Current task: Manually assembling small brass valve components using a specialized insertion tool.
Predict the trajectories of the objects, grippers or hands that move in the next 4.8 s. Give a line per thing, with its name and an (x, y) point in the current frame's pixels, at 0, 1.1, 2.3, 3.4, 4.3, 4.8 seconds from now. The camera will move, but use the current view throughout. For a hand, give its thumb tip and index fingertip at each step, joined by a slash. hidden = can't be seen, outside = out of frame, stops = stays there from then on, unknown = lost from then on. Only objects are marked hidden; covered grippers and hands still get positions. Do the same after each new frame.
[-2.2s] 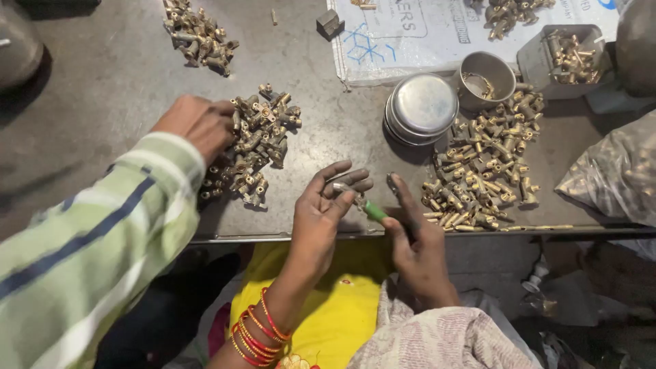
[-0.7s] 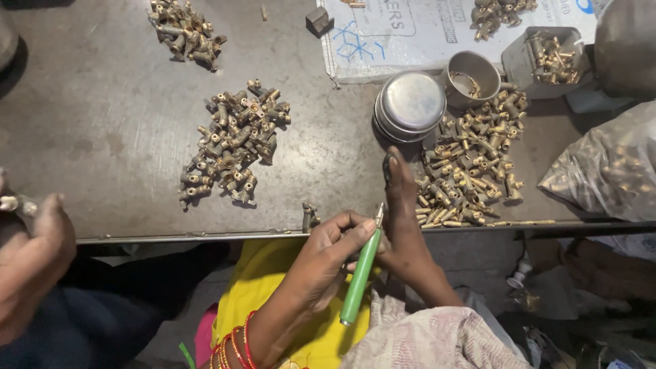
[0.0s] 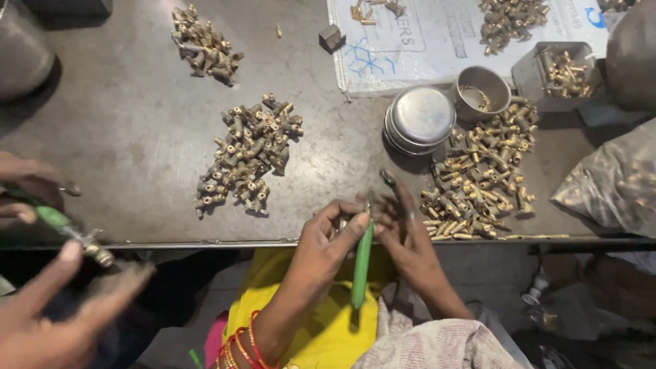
green-handled insertion tool: (363, 259) (354, 226) (373, 244) (360, 228) (355, 248) (363, 277)
brass valve body: hidden (334, 203) (281, 161) (332, 203) (329, 233) (346, 268)
left hand: (365, 217)/(367, 215) (316, 180)/(337, 178) (280, 168)/(269, 138) (327, 201)/(332, 181) (344, 219)/(352, 214) (364, 236)/(373, 238)
right hand: (374, 228)/(390, 175) (362, 250)/(384, 193) (386, 237)/(363, 255) (365, 242)/(380, 188) (368, 249)/(373, 187) (351, 227)/(372, 170)

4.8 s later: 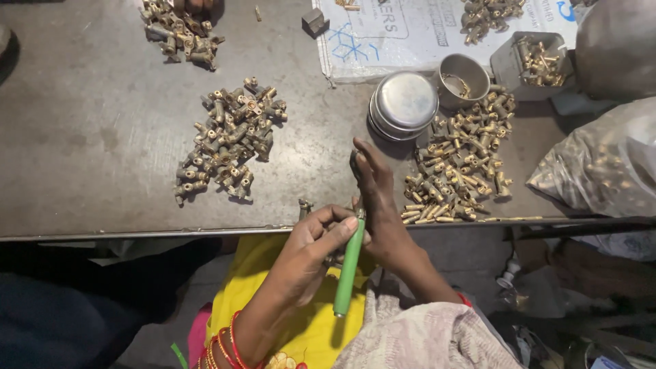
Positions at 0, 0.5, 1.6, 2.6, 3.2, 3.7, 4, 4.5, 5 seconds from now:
green-handled insertion tool: (351, 264) (349, 264) (332, 233) (344, 218) (383, 116) (395, 19) (398, 28) (366, 163) (378, 178)
brass valve body: (333, 256) (332, 260) (285, 191) (317, 193) (359, 108) (372, 6) outside stops
left hand: (351, 223)/(359, 225) (352, 220)/(362, 222) (266, 157)/(289, 149) (312, 194)/(318, 174) (285, 184)/(279, 165) (277, 186)/(274, 173) (277, 188)/(274, 173) (262, 158)/(257, 140) (285, 132)/(279, 122)
right hand: (337, 215)/(359, 155) (334, 208)/(332, 172) (342, 245)/(354, 189) (352, 223)/(362, 173) (392, 120)/(392, 70) (393, 20)/outside (400, 38)/outside (376, 174)/(377, 134) (386, 192)/(390, 156)

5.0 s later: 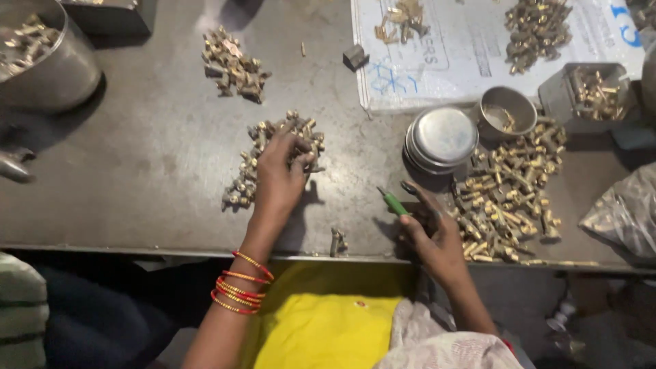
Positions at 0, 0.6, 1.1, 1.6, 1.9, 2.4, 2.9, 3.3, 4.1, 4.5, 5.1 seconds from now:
green-handled insertion tool: (396, 205) (372, 224) (366, 239) (346, 265) (359, 286) (356, 284) (356, 281) (358, 250) (364, 255) (368, 251) (361, 237)
brass valve body: (308, 164) (341, 202) (321, 238) hidden hidden hidden hidden (319, 234) (331, 217) (336, 216) (324, 205)
left hand: (306, 157)/(301, 147) (342, 203)/(335, 193) (319, 241)/(324, 221) (344, 228)/(352, 224) (365, 242)/(370, 243) (362, 240)/(370, 245) (361, 239)/(369, 237) (351, 221)/(344, 219) (328, 205)/(336, 187) (335, 212)/(342, 192) (322, 204)/(326, 179)
right hand: (403, 219)/(409, 184) (370, 234)/(379, 191) (375, 248)/(388, 199) (360, 261)/(363, 206) (349, 263)/(371, 189) (356, 241)/(377, 179) (369, 229)/(368, 180) (363, 255)/(381, 203) (370, 253)/(377, 205) (377, 248)/(375, 207) (372, 253)/(387, 200)

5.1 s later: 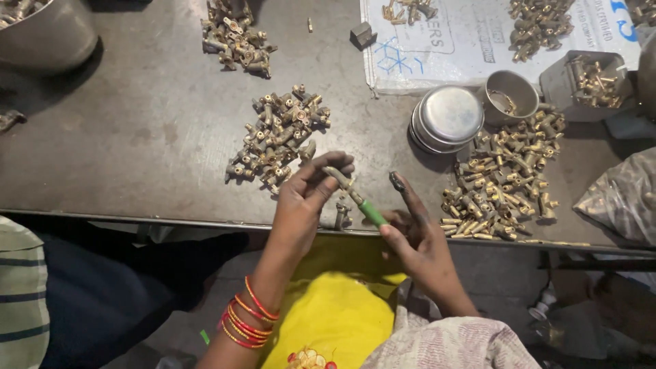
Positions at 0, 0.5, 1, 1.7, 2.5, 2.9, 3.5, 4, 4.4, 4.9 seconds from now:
green-handled insertion tool: (373, 213) (442, 179) (378, 200) (378, 203) (375, 219) (366, 232) (368, 264) (368, 262) (363, 227) (355, 229)
brass valve body: (340, 178) (411, 121) (501, 8) stops
brass valve body: (306, 152) (306, 152) (340, 165) (360, 178) (335, 214) (331, 224) (333, 218) (334, 213) (336, 209) (327, 195)
left hand: (336, 179)/(340, 155) (304, 174)/(304, 154) (332, 165)/(333, 159) (358, 207)/(358, 196) (327, 224)/(337, 201) (358, 217)/(360, 202) (377, 222)/(386, 228) (378, 226)/(385, 229) (363, 198)/(359, 195) (310, 163)/(328, 163)
right hand: (384, 229)/(400, 178) (434, 181)/(443, 144) (386, 213)/(403, 169) (385, 215)/(399, 171) (383, 230)/(402, 180) (373, 235)/(384, 184) (365, 232)/(399, 168) (366, 205)/(369, 162) (378, 236)/(374, 210) (363, 246)/(379, 189)

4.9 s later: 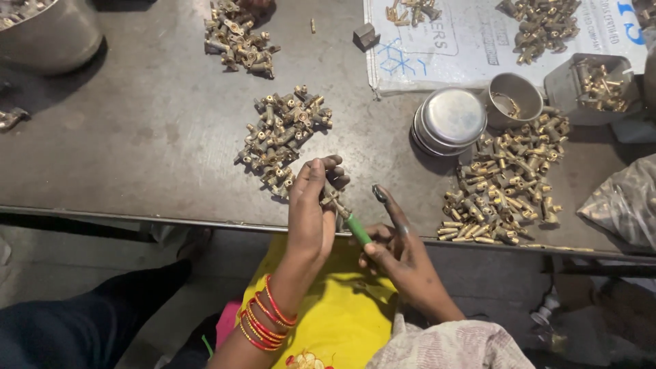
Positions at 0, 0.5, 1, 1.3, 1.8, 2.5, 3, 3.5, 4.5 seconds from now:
green-handled insertion tool: (359, 230) (368, 215) (373, 212) (379, 233) (375, 217) (382, 265) (380, 266) (373, 218) (375, 208)
brass valve body: (331, 195) (349, 201) (352, 190) (351, 196) (333, 188) (352, 230) (366, 263) (339, 203) (349, 189)
left hand: (314, 163)/(332, 163) (348, 177)/(352, 166) (352, 191)/(357, 169) (346, 196)/(354, 175) (330, 184)/(336, 163) (389, 225)/(392, 229) (389, 224)/(393, 232) (367, 197)/(356, 189) (347, 190)/(349, 169)
right hand: (367, 247)/(383, 190) (377, 228)/(403, 174) (383, 222)/(400, 172) (390, 225)/(368, 204) (382, 234)/(404, 180) (365, 232)/(402, 160) (373, 208)/(372, 174) (379, 224)/(400, 174) (379, 222)/(400, 174)

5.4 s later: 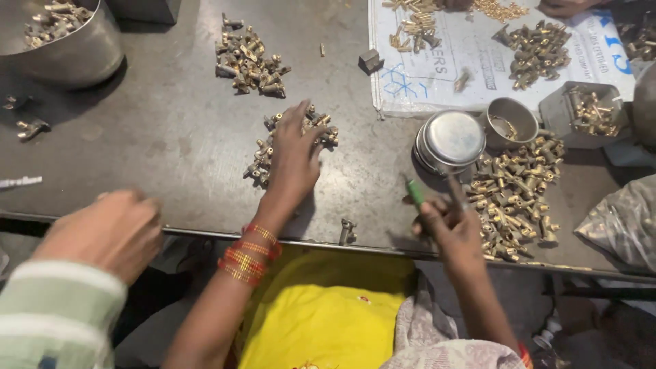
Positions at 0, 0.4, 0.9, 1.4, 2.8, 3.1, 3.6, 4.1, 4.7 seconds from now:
green-handled insertion tool: (418, 198) (399, 209) (383, 213) (371, 231) (366, 266) (364, 267) (364, 269) (367, 238) (360, 227)
brass valve body: hidden (358, 157) (362, 193) (340, 206) hidden hidden hidden (338, 221) (346, 206)
left hand: (319, 148)/(324, 131) (357, 147)/(345, 143) (365, 196)/(358, 182) (344, 204)/(339, 178) (371, 226)/(379, 230) (370, 226)/(380, 230) (376, 230)/(380, 236) (364, 213)/(357, 213) (331, 185)/(348, 186)
right hand: (425, 204)/(449, 168) (406, 222)/(419, 183) (386, 226)/(403, 180) (380, 230)/(391, 189) (368, 227)/(385, 166) (359, 234)/(381, 174) (370, 212)/(365, 168) (375, 242)/(388, 200) (363, 245)/(387, 191)

